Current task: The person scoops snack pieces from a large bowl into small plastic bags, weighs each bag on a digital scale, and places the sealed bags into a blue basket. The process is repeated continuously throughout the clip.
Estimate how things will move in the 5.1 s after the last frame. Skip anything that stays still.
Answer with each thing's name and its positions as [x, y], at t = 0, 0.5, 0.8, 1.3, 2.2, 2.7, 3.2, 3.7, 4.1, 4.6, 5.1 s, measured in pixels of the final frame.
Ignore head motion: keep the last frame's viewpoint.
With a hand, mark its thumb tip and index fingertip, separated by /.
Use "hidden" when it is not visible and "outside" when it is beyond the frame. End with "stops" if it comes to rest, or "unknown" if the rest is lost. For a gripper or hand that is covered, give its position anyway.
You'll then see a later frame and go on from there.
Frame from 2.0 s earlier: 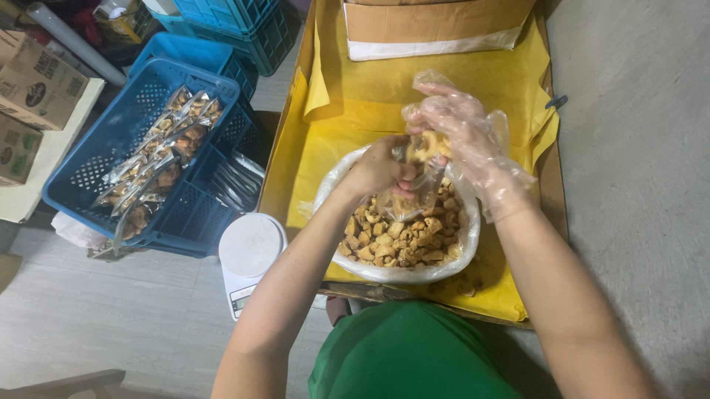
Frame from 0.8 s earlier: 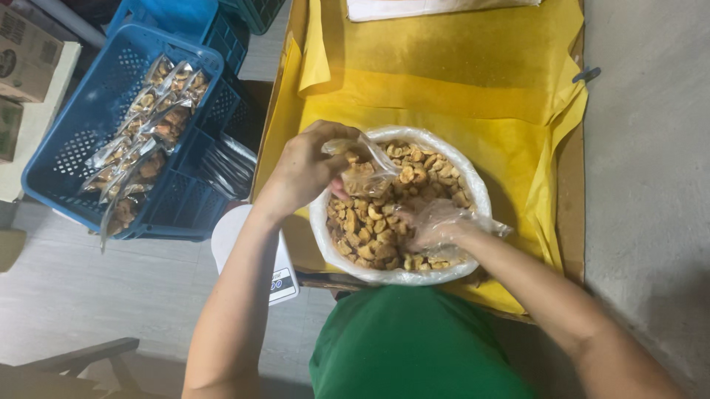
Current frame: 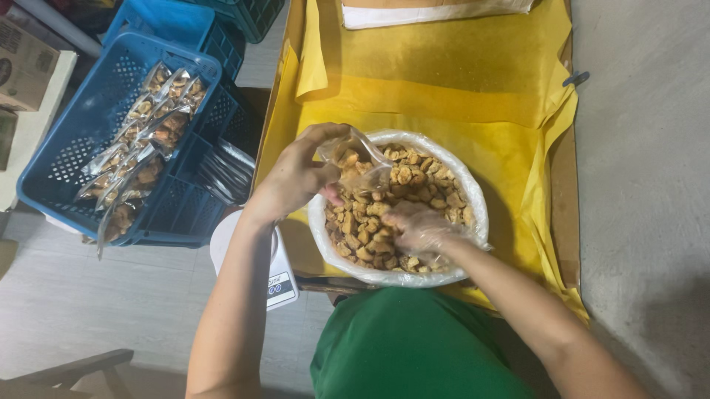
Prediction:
clear-front foil snack pouch: [357, 165] [403, 196] [414, 197] [412, 189] [359, 163] [356, 166] [378, 180] [412, 185] [398, 174] [405, 185] [380, 177]
left hand: [334, 174]/[344, 132] [390, 203]/[396, 154] [419, 184]/[420, 157] [411, 179]/[416, 148] [331, 158]/[349, 131] [335, 157]/[343, 126] [352, 188]/[369, 145] [399, 171]/[408, 145] [383, 166]/[398, 135] [388, 174]/[396, 144] [362, 173]/[382, 144]
right hand: [406, 245]/[383, 221] [451, 113]/[446, 88] [439, 113]/[445, 91] [439, 94]/[426, 100] [398, 202]/[406, 209] [379, 208]/[362, 188] [425, 172]/[415, 157] [426, 128]/[422, 114] [464, 165]/[443, 124] [419, 155]/[400, 136] [456, 101]/[438, 97]

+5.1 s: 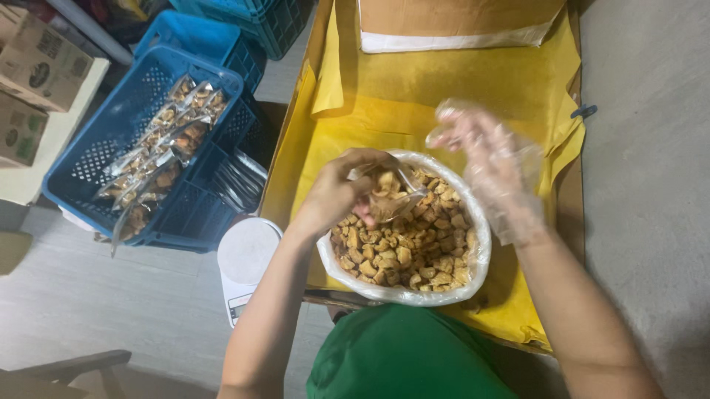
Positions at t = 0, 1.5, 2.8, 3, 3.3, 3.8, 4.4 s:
clear-front foil snack pouch: [388, 192] [210, 239] [210, 239] [223, 236] [234, 232] [385, 241] [410, 263]
left hand: [370, 188]/[391, 161] [400, 252]/[399, 214] [398, 244]/[414, 231] [248, 251]/[203, 214] [207, 243]/[199, 227] [359, 194]/[355, 192] [392, 215]/[403, 214]
right hand: [464, 122]/[446, 118] [389, 222]/[377, 194] [363, 232]/[358, 202] [362, 223]/[360, 208] [315, 238]/[305, 216] [403, 201]/[389, 178] [428, 227]/[417, 185]

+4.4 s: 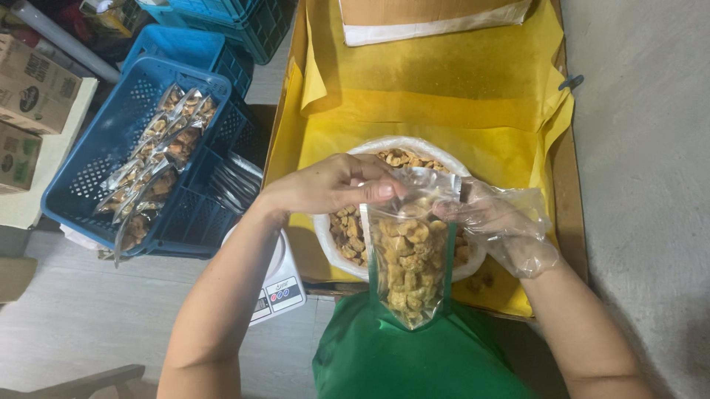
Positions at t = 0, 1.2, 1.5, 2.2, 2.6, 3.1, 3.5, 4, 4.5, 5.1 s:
clear-front foil snack pouch: [412, 250] [409, 259] [407, 265] [401, 262] [400, 261] [382, 263] [244, 135] [204, 101] [213, 125] [215, 127]
left hand: [391, 199]/[402, 201] [399, 216]/[401, 210] [398, 221]/[394, 222] [392, 205]/[393, 197] [385, 217]/[380, 214] [323, 214]/[332, 188] [181, 137]/[196, 102] [177, 92]/[155, 61] [197, 170]/[188, 145] [189, 160]/[168, 141]
right hand: [427, 210]/[414, 172] [415, 208]/[409, 188] [408, 220]/[407, 198] [416, 207]/[405, 200] [412, 203]/[405, 195] [377, 208]/[369, 207] [232, 96]/[214, 76] [189, 70]/[177, 62] [208, 105]/[199, 101] [231, 116]/[204, 100]

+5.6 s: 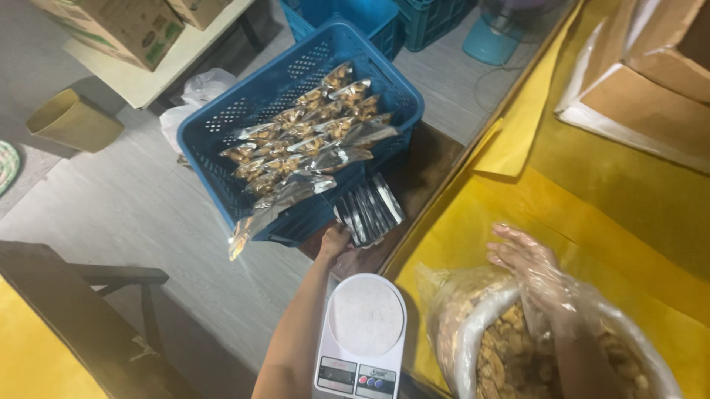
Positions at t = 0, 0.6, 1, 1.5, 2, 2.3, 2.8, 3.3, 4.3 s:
clear-front foil snack pouch: [347, 219] [380, 227] [508, 324] [599, 321] [600, 324] [596, 336] [641, 349] [633, 368] [642, 391]
left hand: [350, 224]/[348, 225] [386, 242]/[387, 239] [566, 390]/[548, 390] [598, 389]/[610, 379] [609, 394]/[614, 389] [576, 393]/[638, 372] [602, 385]/[600, 328] [545, 314]/[532, 293] [545, 325]/[556, 305]
right hand: [500, 250]/[498, 229] [552, 335]/[544, 308] [567, 383]/[549, 372] [589, 369]/[577, 372] [592, 376]/[582, 387] [627, 369]/[618, 355] [652, 391]/[671, 363] outside outside

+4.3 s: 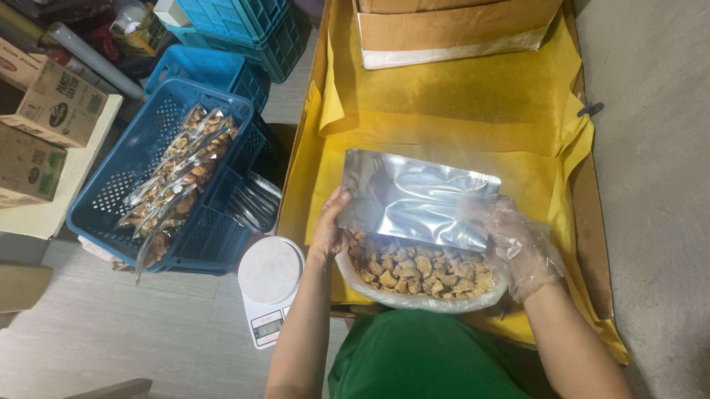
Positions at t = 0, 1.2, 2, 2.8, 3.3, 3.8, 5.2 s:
clear-front foil snack pouch: [419, 201] [432, 202] [427, 202] [414, 194] [354, 176] [338, 195] [356, 196]
left hand: [342, 192]/[356, 180] [359, 194]/[354, 179] [366, 191]/[360, 185] [401, 205]/[408, 195] [321, 189]/[343, 152] [306, 209]/[325, 171] [324, 205]/[346, 173]
right hand: [480, 208]/[476, 198] [481, 207]/[474, 199] [504, 206]/[480, 192] [433, 198]/[428, 188] [373, 260]/[366, 244] [390, 219]/[389, 202] [382, 269]/[389, 251]

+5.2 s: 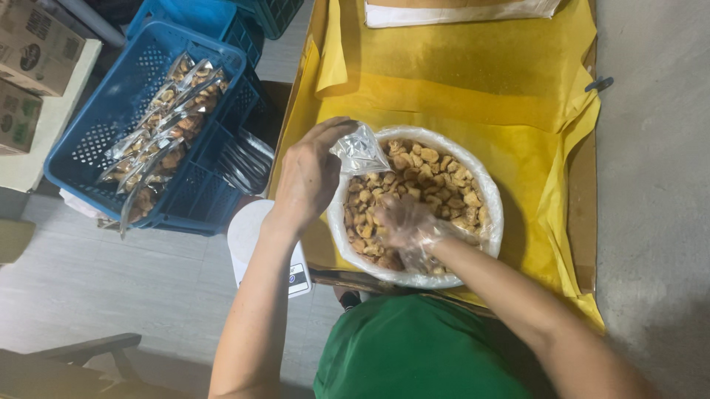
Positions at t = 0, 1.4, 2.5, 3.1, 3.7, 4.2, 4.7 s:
clear-front foil snack pouch: [359, 151] [425, 200] [407, 171] [358, 157] [355, 150] [358, 154] [396, 170]
left hand: [325, 158]/[350, 125] [441, 191]/[437, 151] [396, 165]/[395, 129] [336, 168]/[335, 125] [336, 160]/[334, 118] [338, 167]/[339, 123] [384, 188]/[387, 137]
right hand: [379, 232]/[386, 216] [503, 111]/[490, 85] [469, 169]/[465, 147] [410, 192]/[412, 166] [401, 232]/[400, 191] [422, 231]/[403, 199] [472, 132]/[464, 119]

